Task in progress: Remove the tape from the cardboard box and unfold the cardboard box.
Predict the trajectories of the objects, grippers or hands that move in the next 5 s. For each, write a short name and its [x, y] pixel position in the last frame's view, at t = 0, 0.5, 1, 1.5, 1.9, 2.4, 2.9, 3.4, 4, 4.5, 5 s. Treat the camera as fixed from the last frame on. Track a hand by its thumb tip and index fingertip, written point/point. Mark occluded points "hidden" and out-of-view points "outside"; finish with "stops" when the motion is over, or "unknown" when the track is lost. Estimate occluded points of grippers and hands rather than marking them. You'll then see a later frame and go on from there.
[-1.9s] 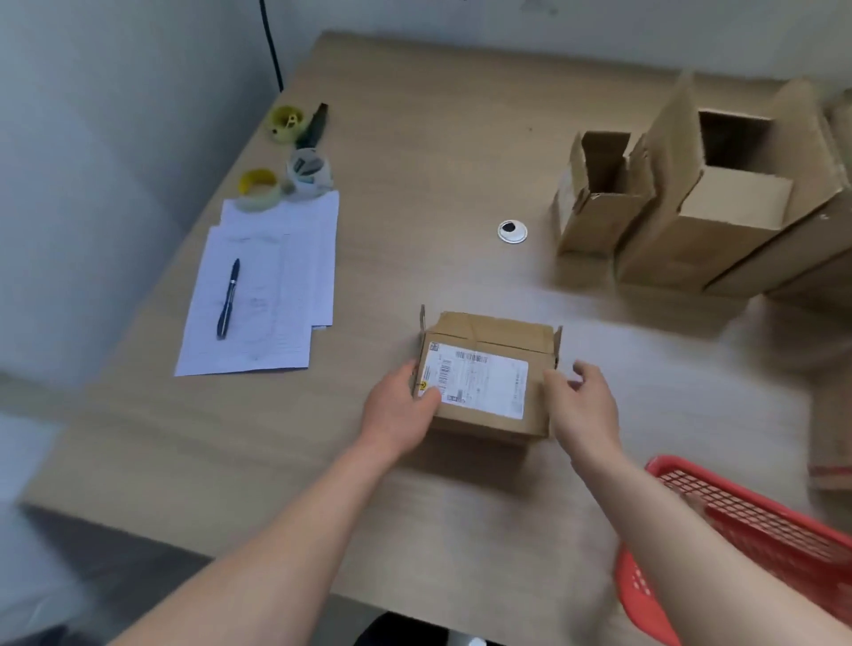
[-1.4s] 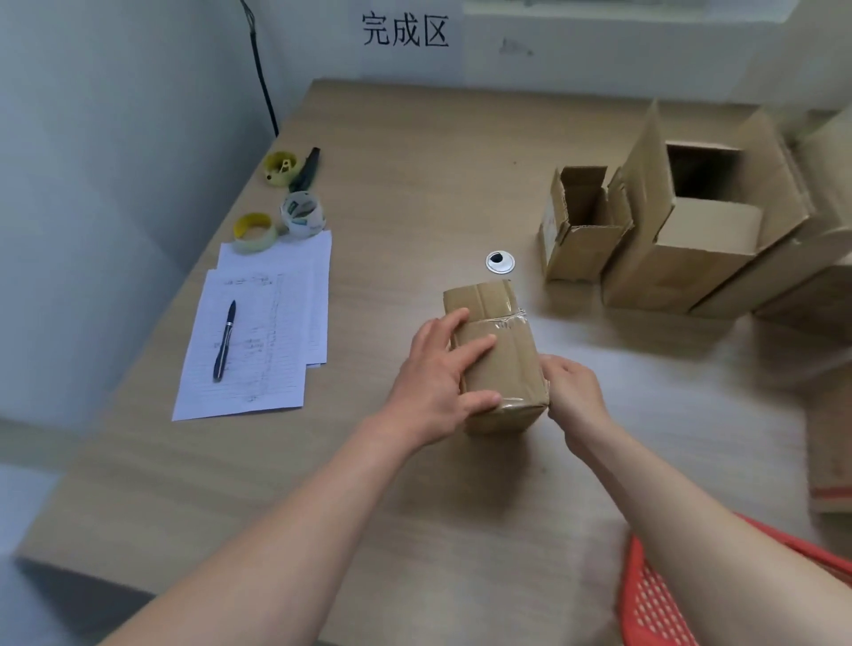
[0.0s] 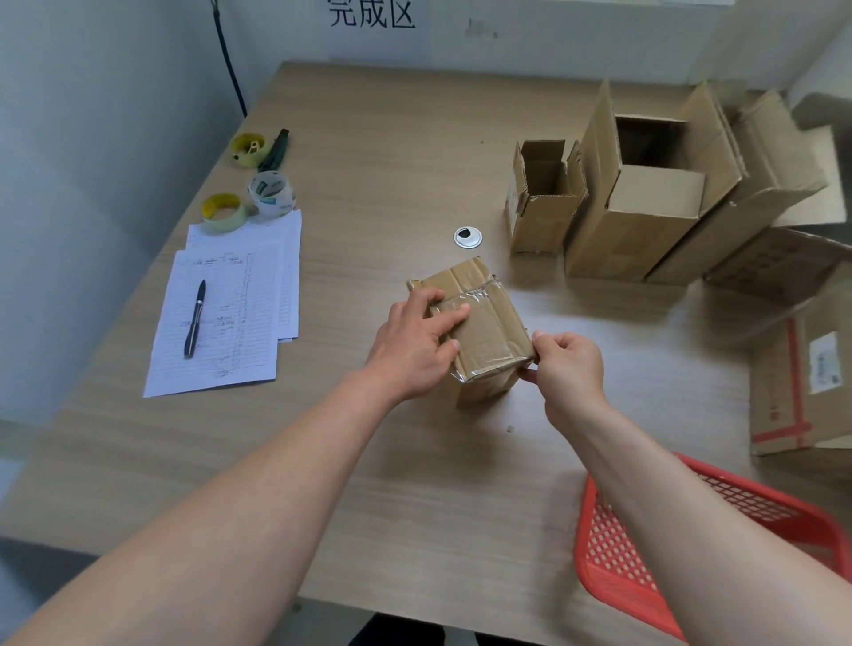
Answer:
small cardboard box with white shipping label: [477, 332] [480, 328] [483, 326] [492, 325] [498, 324] [504, 326] [501, 336] [499, 340] [503, 346] [496, 347] [463, 375]
strip of clear packing tape: [509, 361] [508, 357] [515, 366] [528, 355] [536, 362] [546, 371] [544, 352] [544, 365] [557, 369] [547, 391] [501, 338]
left hand: [456, 338]/[466, 302] [461, 334]/[469, 298] [465, 332]/[473, 297] [483, 345]/[479, 300] [490, 341]/[489, 298] [496, 344]/[494, 304] [497, 354]/[495, 314] [502, 365]/[497, 320] [498, 372]/[491, 323] [505, 388]/[478, 329] [507, 400]/[498, 310]
right hand: [536, 329]/[534, 353] [526, 358]/[542, 336] [524, 385]/[519, 394] [521, 381]/[561, 345] [496, 398]/[505, 373] [524, 373]/[535, 383] [547, 343]/[555, 346] [549, 364]/[557, 367] [532, 361]/[563, 372] [557, 367]/[568, 383] [497, 325]/[501, 341]

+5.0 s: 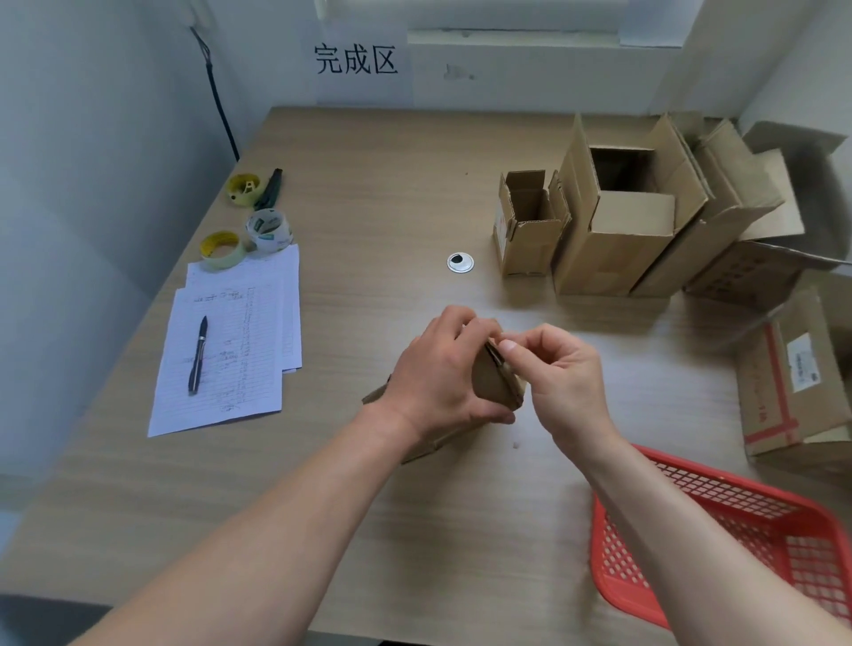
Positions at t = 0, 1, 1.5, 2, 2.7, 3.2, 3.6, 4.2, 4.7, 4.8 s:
small cardboard box with white shipping label: [473, 393] [469, 388] [469, 391] [446, 412] [438, 422] [435, 420] [437, 421] [439, 423] [445, 427] [444, 428]
strip of clear packing tape: [506, 356] [489, 421] [491, 343] [482, 379] [463, 393] [464, 394] [480, 387] [494, 386] [503, 405] [503, 407]
left hand: [516, 414]/[500, 330] [442, 445]/[439, 433] [454, 432]/[436, 403] [453, 456]/[422, 393] [452, 460]/[425, 397] [451, 464]/[425, 398] [452, 463]/[427, 398] [452, 466]/[428, 399] [444, 469]/[428, 403] [441, 470]/[427, 405]
right hand: [501, 344]/[507, 358] [507, 388]/[506, 403] [495, 341]/[489, 367] [501, 351]/[502, 370] [470, 387]/[468, 381] [475, 385]/[473, 383] [458, 389]/[488, 388] [483, 380]/[500, 407] [505, 393]/[502, 405] [505, 394]/[500, 405]

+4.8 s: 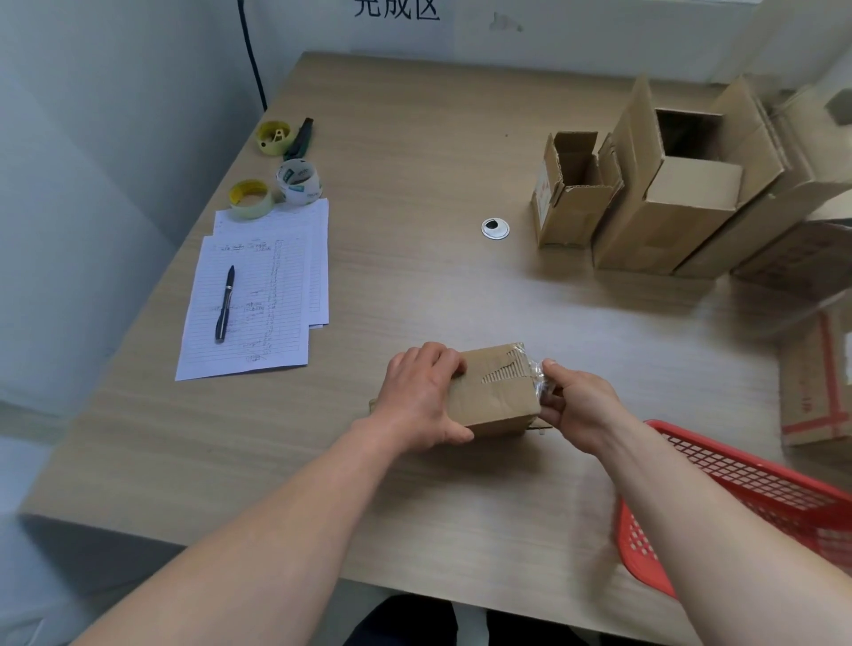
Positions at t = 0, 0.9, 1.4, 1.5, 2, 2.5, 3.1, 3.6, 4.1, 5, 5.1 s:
small cardboard box with white shipping label: [477, 393] [477, 396] [475, 393] [475, 394] [466, 375] [471, 382] [520, 420] [541, 430] [555, 430] [550, 431] [547, 431]
strip of clear packing tape: [538, 377] [551, 389] [539, 371] [539, 373] [541, 392] [533, 402] [568, 453] [653, 438] [658, 472] [678, 478] [679, 481]
red plastic basket: [752, 522] [752, 522] [752, 522] [752, 522] [752, 522] [752, 522] [752, 522] [752, 522] [752, 522] outside outside
crumpled wad of used tape: [667, 470] [667, 470] [667, 470] [667, 470] [667, 470] [667, 470] [667, 470] [659, 475] [650, 480] [674, 484] [675, 485]
left hand: [472, 435]/[460, 369] [465, 438]/[461, 372] [464, 438]/[453, 371] [464, 438]/[454, 371] [472, 419]/[450, 358] [476, 424]/[458, 363] [524, 442]/[497, 380] [537, 455]/[510, 392] [556, 471]/[531, 404] [550, 481]/[529, 408] [546, 480]/[526, 407]
right hand: [541, 364]/[535, 375] [577, 352]/[563, 390] [570, 349]/[547, 354] [556, 329]/[531, 352] [567, 385]/[562, 399] [540, 415]/[537, 382] [576, 443]/[587, 446] [673, 445]/[678, 436] [669, 479]/[672, 467] [694, 489]/[707, 468] [706, 481]/[713, 465]

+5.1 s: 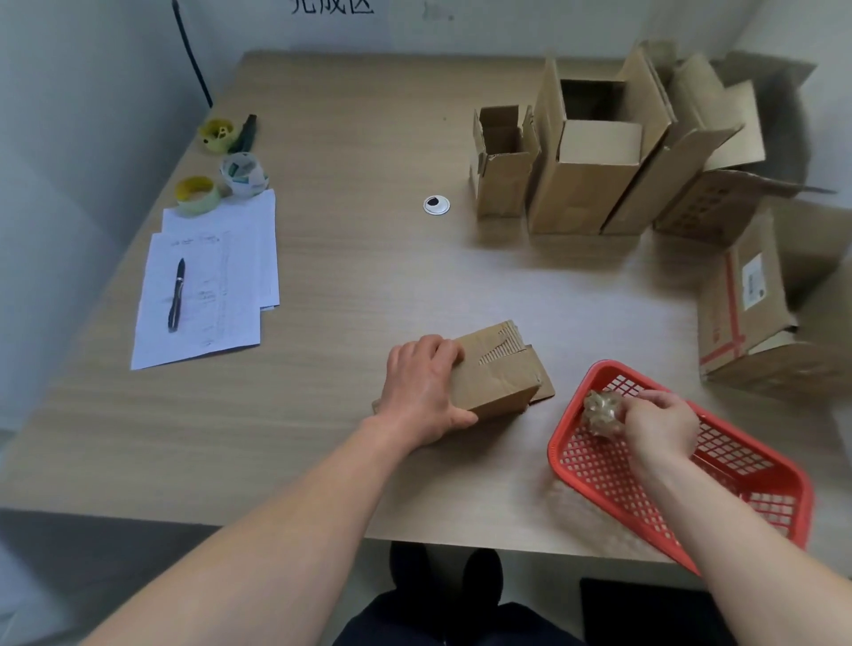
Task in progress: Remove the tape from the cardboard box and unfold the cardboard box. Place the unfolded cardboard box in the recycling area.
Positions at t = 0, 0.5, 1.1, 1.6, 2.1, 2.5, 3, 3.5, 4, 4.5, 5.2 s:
small cardboard box with white shipping label: [477, 374] [424, 356] [391, 350] [394, 358] [395, 356] [392, 321] [389, 393] [398, 394] [393, 393] [397, 391] [203, 611]
red plastic basket: [679, 466] [633, 416] stops
left hand: [478, 418]/[457, 355] [420, 370]/[375, 315] [331, 353]/[326, 385] [364, 384]/[307, 313] [362, 376]/[308, 315] [311, 370]/[331, 308] [340, 472]/[362, 439] [382, 432]/[348, 355] [378, 417]/[317, 384] [390, 436]/[342, 404] outside
right hand: [625, 408]/[631, 393] [480, 344]/[472, 327] [450, 326]/[446, 348] [414, 376]/[428, 319] [406, 357]/[445, 320] [459, 321]/[469, 261] [448, 420]/[451, 400] [377, 384]/[383, 343] [406, 367]/[416, 333] [415, 396]/[426, 360] [227, 565]/[216, 497]

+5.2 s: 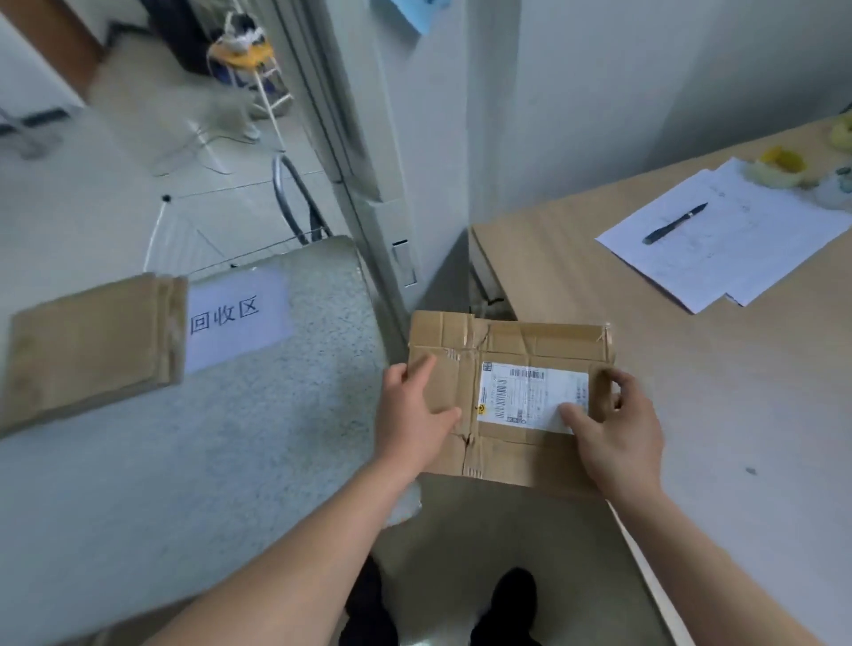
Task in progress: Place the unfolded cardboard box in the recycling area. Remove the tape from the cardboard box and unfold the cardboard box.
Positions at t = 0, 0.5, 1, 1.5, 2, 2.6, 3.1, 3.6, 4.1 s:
small cardboard box with white shipping label: [506, 402] [216, 403] [98, 392] [74, 365] [112, 349] [121, 347] [121, 347] [121, 347] hidden
left hand: [458, 406]/[430, 350] [147, 436]/[106, 404] [28, 423]/outside [5, 384]/outside [66, 360]/[61, 333] [70, 356]/[60, 331] [180, 382]/[187, 349] [402, 437]/[413, 401] [664, 572]/[659, 507]
right hand: [567, 407]/[603, 368] [222, 402]/[245, 352] [103, 376]/[120, 334] [74, 348]/[91, 311] [93, 344]/[112, 314] [87, 343]/[102, 314] [207, 385]/[233, 370] [440, 474]/[477, 469] outside

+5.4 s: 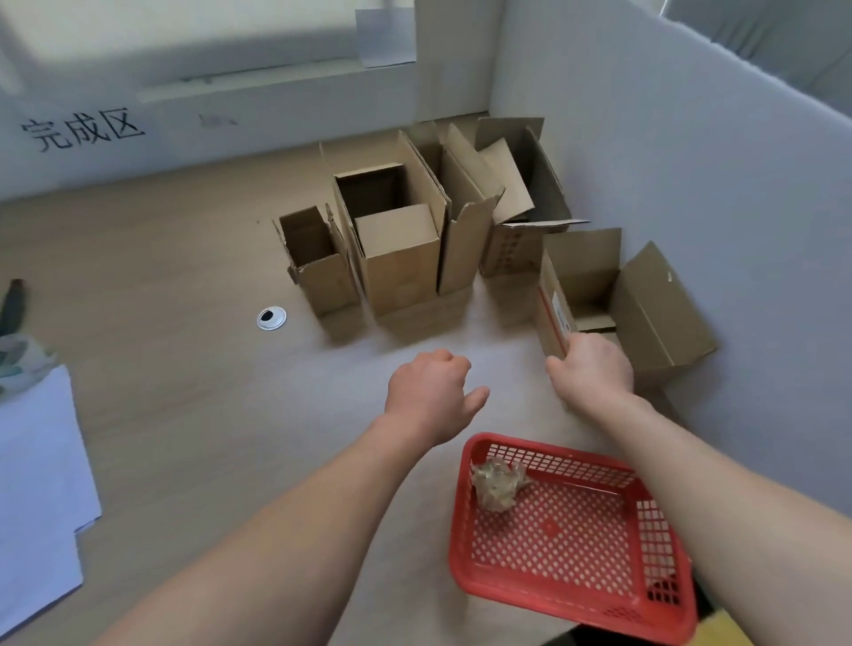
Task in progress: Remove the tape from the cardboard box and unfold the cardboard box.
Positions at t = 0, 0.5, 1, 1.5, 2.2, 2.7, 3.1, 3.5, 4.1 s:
cardboard box with red stripes: [615, 317] [394, 397] [264, 471] [182, 404] [231, 410] [238, 433] [216, 434] [210, 433] [214, 445]
left hand: [483, 380]/[460, 365] [335, 407]/[293, 354] [219, 470]/[179, 465] [221, 404]/[214, 367] [284, 373]/[276, 349] [284, 390]/[272, 357] [265, 381]/[257, 352] [258, 376]/[253, 349] [249, 383]/[260, 353]
right hand: [559, 355]/[568, 354] [469, 382]/[453, 392] [361, 393]/[385, 371] [310, 388]/[306, 411] [325, 361]/[345, 385] [349, 358]/[366, 391] [336, 337]/[334, 376] [328, 374]/[328, 406] [301, 434]/[307, 406]

